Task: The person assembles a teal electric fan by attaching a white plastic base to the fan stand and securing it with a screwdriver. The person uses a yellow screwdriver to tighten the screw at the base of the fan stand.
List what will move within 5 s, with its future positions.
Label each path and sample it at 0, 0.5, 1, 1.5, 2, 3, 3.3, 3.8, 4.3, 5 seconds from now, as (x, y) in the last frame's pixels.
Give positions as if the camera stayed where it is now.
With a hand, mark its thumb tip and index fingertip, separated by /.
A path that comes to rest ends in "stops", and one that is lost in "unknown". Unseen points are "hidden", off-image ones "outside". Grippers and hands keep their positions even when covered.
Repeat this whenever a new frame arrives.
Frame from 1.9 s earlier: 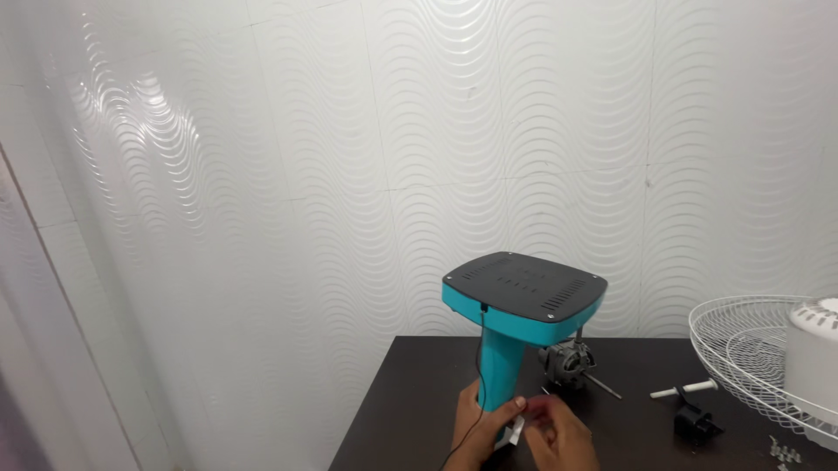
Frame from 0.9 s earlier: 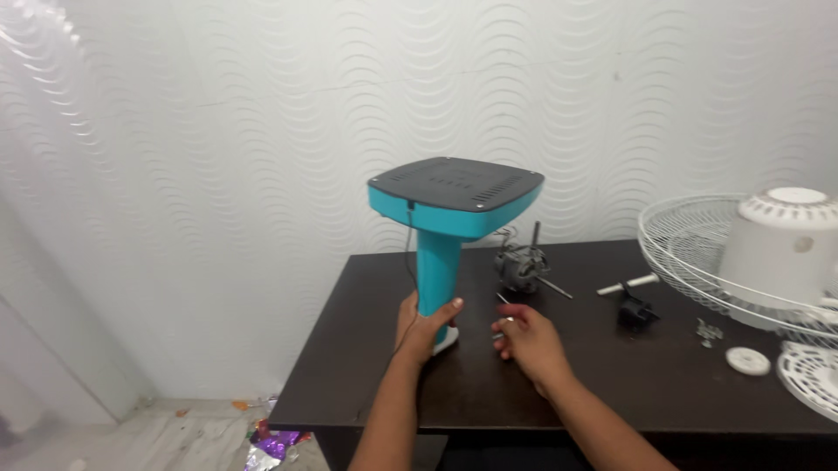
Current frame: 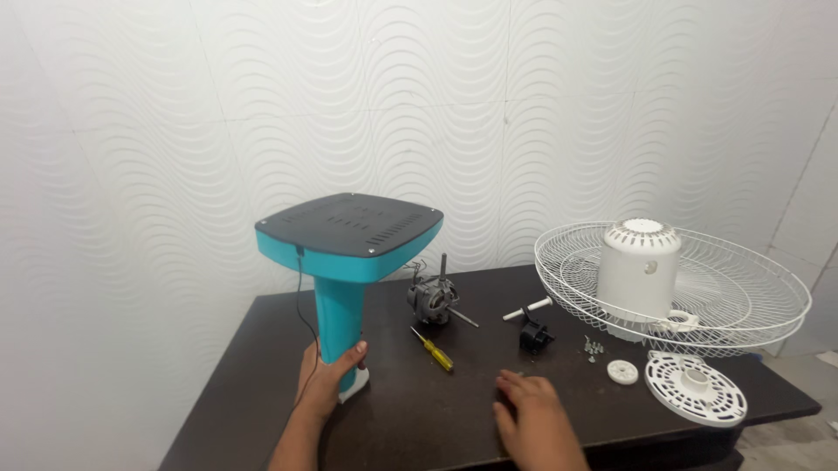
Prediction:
teal fan stand with black base and white joint: (340, 285) (344, 288) (323, 272) (299, 268) (276, 278) (275, 317) (279, 322) (273, 314) stops
yellow screwdriver: (433, 351) (433, 351) (433, 351) (428, 350) (390, 356) (391, 359) (397, 355) (393, 353) (389, 359) (387, 359)
left hand: (364, 343)/(356, 348) (361, 349)/(358, 346) (344, 336)/(344, 346) (332, 343)/(339, 336) (341, 336)/(338, 325) (360, 345)/(349, 334) stops
right hand: (498, 406)/(500, 379) (507, 387)/(531, 358) (500, 376)/(505, 359) (421, 369)/(437, 347) (401, 362)/(398, 349) (406, 356)/(396, 362) (412, 345)/(398, 355) (402, 353)/(397, 359) (393, 362)/(394, 356) (389, 371)/(390, 356)

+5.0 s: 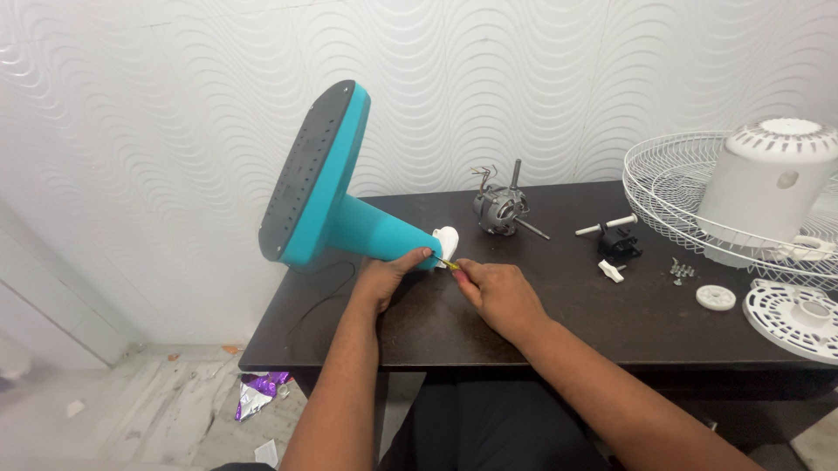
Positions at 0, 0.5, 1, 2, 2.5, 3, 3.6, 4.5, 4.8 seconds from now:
teal fan stand with black base and white joint: (340, 217) (353, 224) (349, 222) (344, 227) (354, 222) (350, 222) (312, 232) (316, 233) (308, 230)
left hand: (429, 255)/(419, 247) (427, 253)/(415, 246) (423, 247)/(408, 242) (418, 252)/(408, 249) (422, 249)/(403, 244) (424, 246)/(407, 241) (404, 238)/(404, 239) (406, 239)/(399, 236) (403, 235)/(398, 235)
right hand: (456, 278)/(456, 265) (466, 256)/(467, 278) (454, 267)/(450, 255) (452, 250)/(453, 264) (438, 269)/(437, 259) (446, 260)/(452, 255) (445, 258)/(450, 248) (457, 260)/(468, 262) (451, 282)/(462, 274)

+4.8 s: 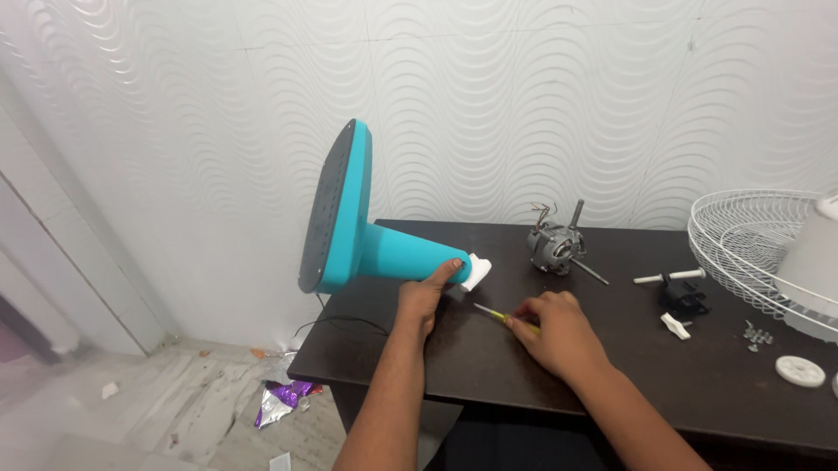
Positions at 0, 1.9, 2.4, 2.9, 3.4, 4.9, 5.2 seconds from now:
teal fan stand with black base and white joint: (365, 246) (373, 235) (371, 245) (373, 250) (380, 246) (392, 248) (397, 244)
yellow screwdriver: (507, 319) (516, 336) (516, 336) (521, 328) (534, 294) (533, 296) (528, 298)
left hand: (458, 264)/(449, 263) (464, 264)/(454, 259) (466, 270)/(456, 265) (465, 273)/(454, 268) (472, 274)/(463, 269) (478, 278)/(467, 272) (481, 283)/(470, 274)

